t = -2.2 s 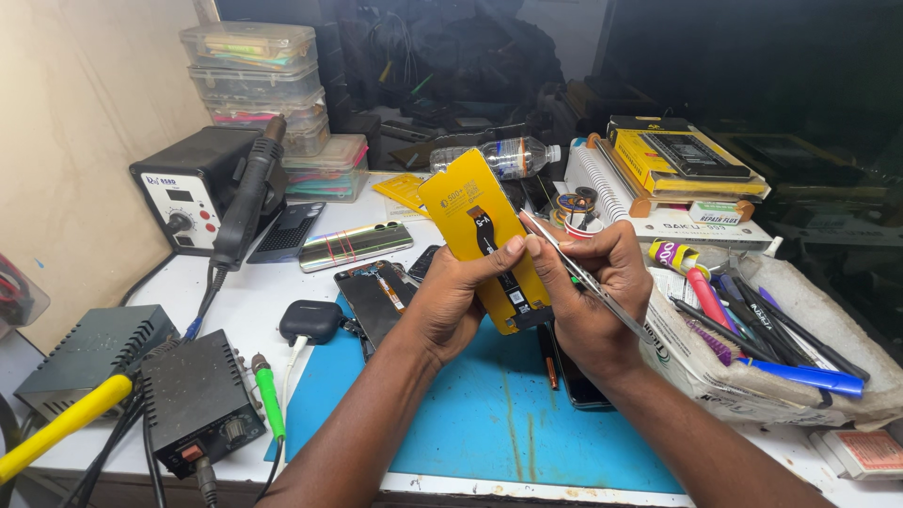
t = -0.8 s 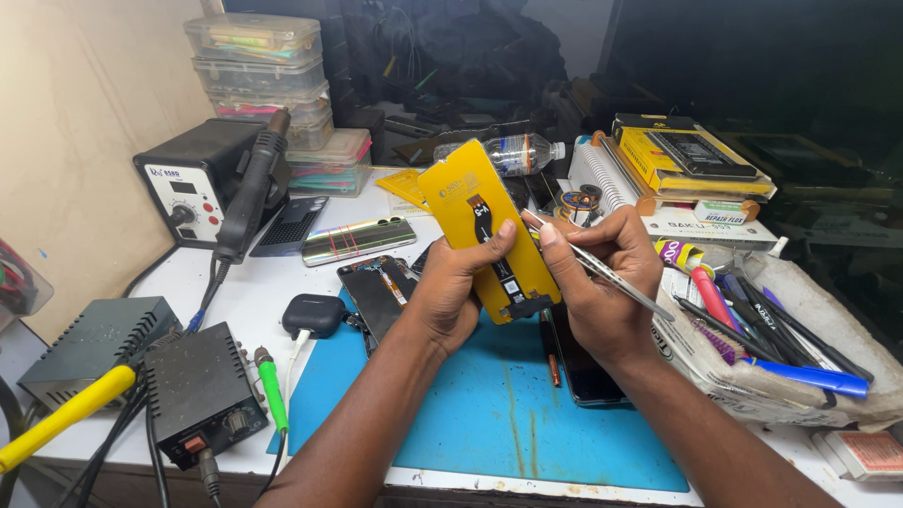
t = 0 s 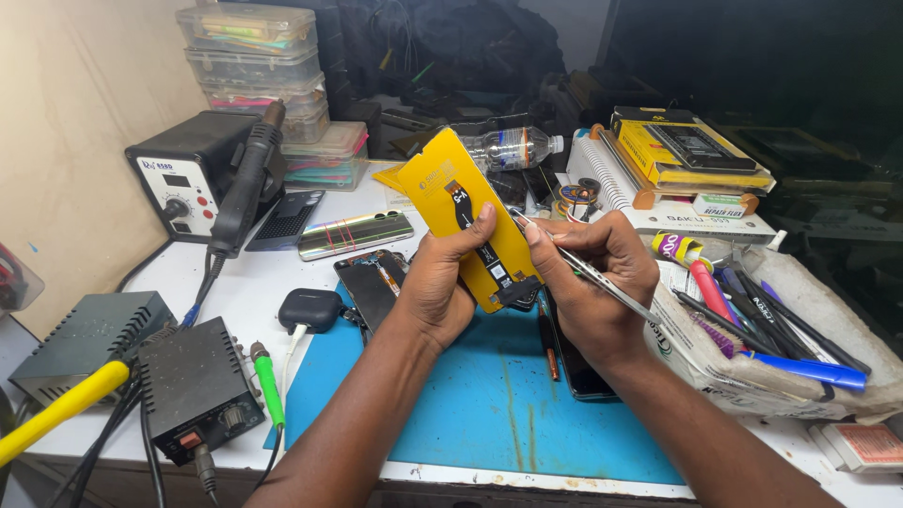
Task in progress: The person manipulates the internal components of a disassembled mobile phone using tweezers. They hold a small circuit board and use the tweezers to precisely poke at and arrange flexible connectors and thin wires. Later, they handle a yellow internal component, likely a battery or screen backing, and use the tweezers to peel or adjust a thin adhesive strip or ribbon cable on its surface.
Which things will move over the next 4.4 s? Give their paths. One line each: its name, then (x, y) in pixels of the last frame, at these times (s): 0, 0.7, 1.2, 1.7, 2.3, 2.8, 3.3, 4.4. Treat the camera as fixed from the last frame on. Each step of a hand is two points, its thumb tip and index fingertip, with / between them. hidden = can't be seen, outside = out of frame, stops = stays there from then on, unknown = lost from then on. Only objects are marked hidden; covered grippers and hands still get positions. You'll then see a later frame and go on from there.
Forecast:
metal tweezers: (587, 271) (592, 278) (589, 270) (591, 261) (595, 272) (594, 278) (588, 270) (631, 207)
right hand: (537, 238)/(560, 243) (542, 243)/(568, 248) (546, 238)/(571, 244) (551, 235)/(574, 241) (544, 238)/(570, 242) (549, 239)/(575, 247) (549, 237)/(571, 246) (596, 194)/(571, 210)

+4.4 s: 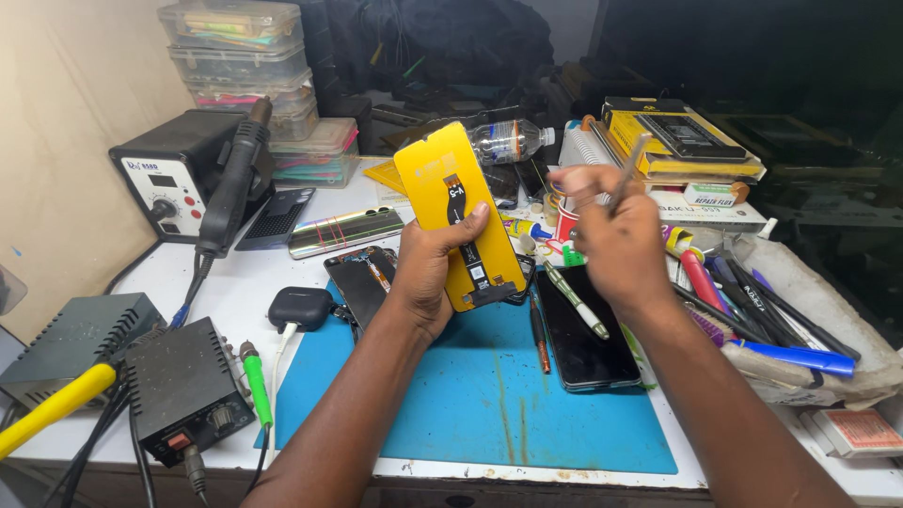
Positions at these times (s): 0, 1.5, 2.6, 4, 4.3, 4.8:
yellow-backed phone display panel: (460, 217) (470, 222) (482, 229) (470, 223) (486, 236) (495, 242)
metal tweezers: (617, 195) (572, 226) (585, 215) (595, 210) (597, 212) (575, 206)
left hand: (485, 209)/(489, 205) (504, 224)/(498, 219) (510, 227)/(506, 223) (496, 217)/(492, 214) (515, 233)/(508, 229) (522, 245)/(519, 231)
right hand: (582, 182)/(558, 199) (522, 231)/(517, 223) (530, 217)/(523, 210) (549, 196)/(546, 227) (537, 212)/(529, 209) (545, 216)/(549, 221)

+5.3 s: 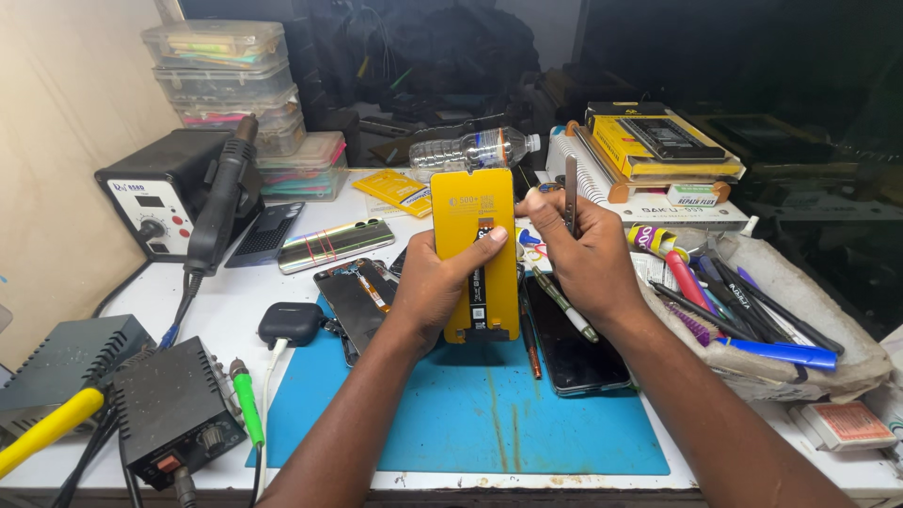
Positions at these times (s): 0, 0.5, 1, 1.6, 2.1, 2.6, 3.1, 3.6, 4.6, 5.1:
yellow-backed phone display panel: (476, 257) (473, 283) (474, 289) (465, 278) (460, 275) (458, 273) (443, 264) (443, 265) (443, 268) (451, 275)
metal tweezers: (571, 205) (577, 210) (551, 217) (615, 181) (572, 221) (571, 234) (552, 259) (553, 260) (552, 258) (559, 261)
left hand: (501, 234)/(500, 239) (493, 231)/(496, 232) (501, 243)/(500, 243) (467, 212)/(479, 217) (457, 207)/(472, 215) (451, 206)/(465, 212) (424, 197)/(438, 198) (423, 197)/(443, 200) (425, 200)/(450, 203) (434, 206)/(461, 211)
right hand: (533, 203)/(521, 223) (521, 218)/(513, 216) (515, 232)/(522, 231) (599, 171)/(579, 182) (527, 219)/(517, 199) (522, 230)/(510, 210) (503, 244)/(494, 219) (502, 246)/(489, 222) (503, 243)/(522, 238) (505, 242)/(527, 241)

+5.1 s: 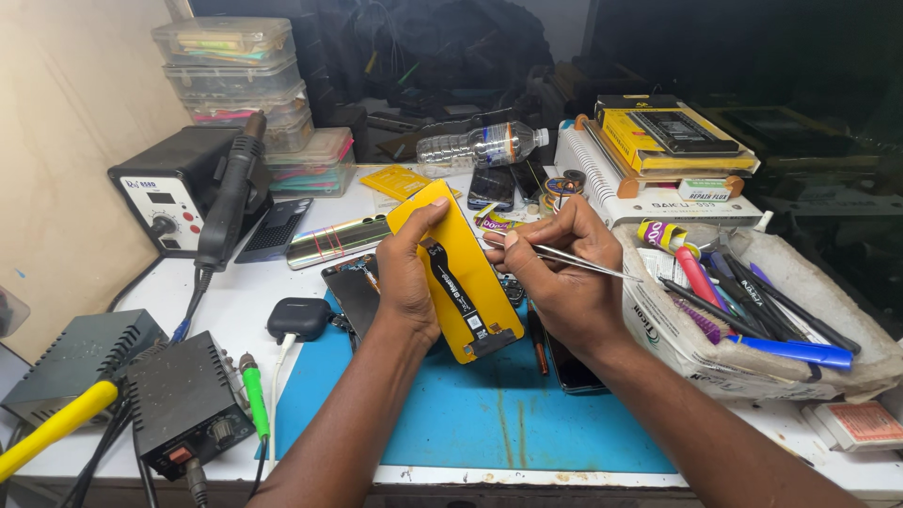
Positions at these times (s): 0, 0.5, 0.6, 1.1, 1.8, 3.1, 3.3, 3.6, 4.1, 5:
yellow-backed phone display panel: (456, 271) (456, 272) (457, 273) (456, 270) (467, 273) (478, 279) stops
metal tweezers: (564, 257) (565, 263) (564, 262) (563, 264) (556, 260) (564, 268) (564, 267) (563, 265) (559, 257) (588, 183)
left hand: (439, 201)/(466, 206) (438, 205)/(464, 209) (436, 202)/(463, 206) (434, 201)/(459, 202) (443, 203)/(469, 208) (468, 212)/(481, 212) (468, 212)/(485, 215) (468, 211)/(487, 217) (468, 213)/(488, 216) (480, 214)/(491, 217)
right hand: (510, 237)/(532, 237) (510, 242)/(533, 241) (507, 242)/(529, 242) (509, 246)/(534, 244) (505, 237)/(529, 237) (520, 235)/(545, 236) (521, 236)/(546, 235) (520, 235)/(545, 235) (520, 232)/(545, 233) (542, 201)/(536, 195)

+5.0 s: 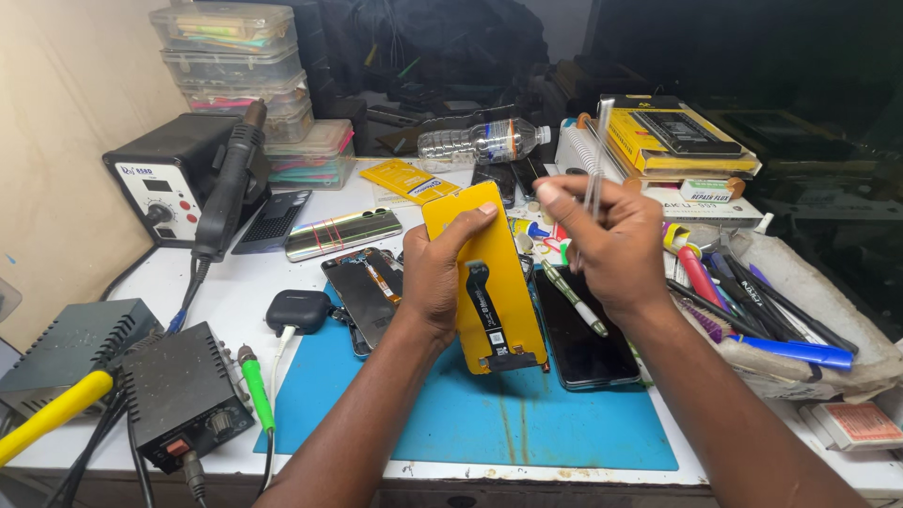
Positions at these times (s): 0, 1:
right hand: (548, 198)/(542, 192) (567, 191)/(559, 210)

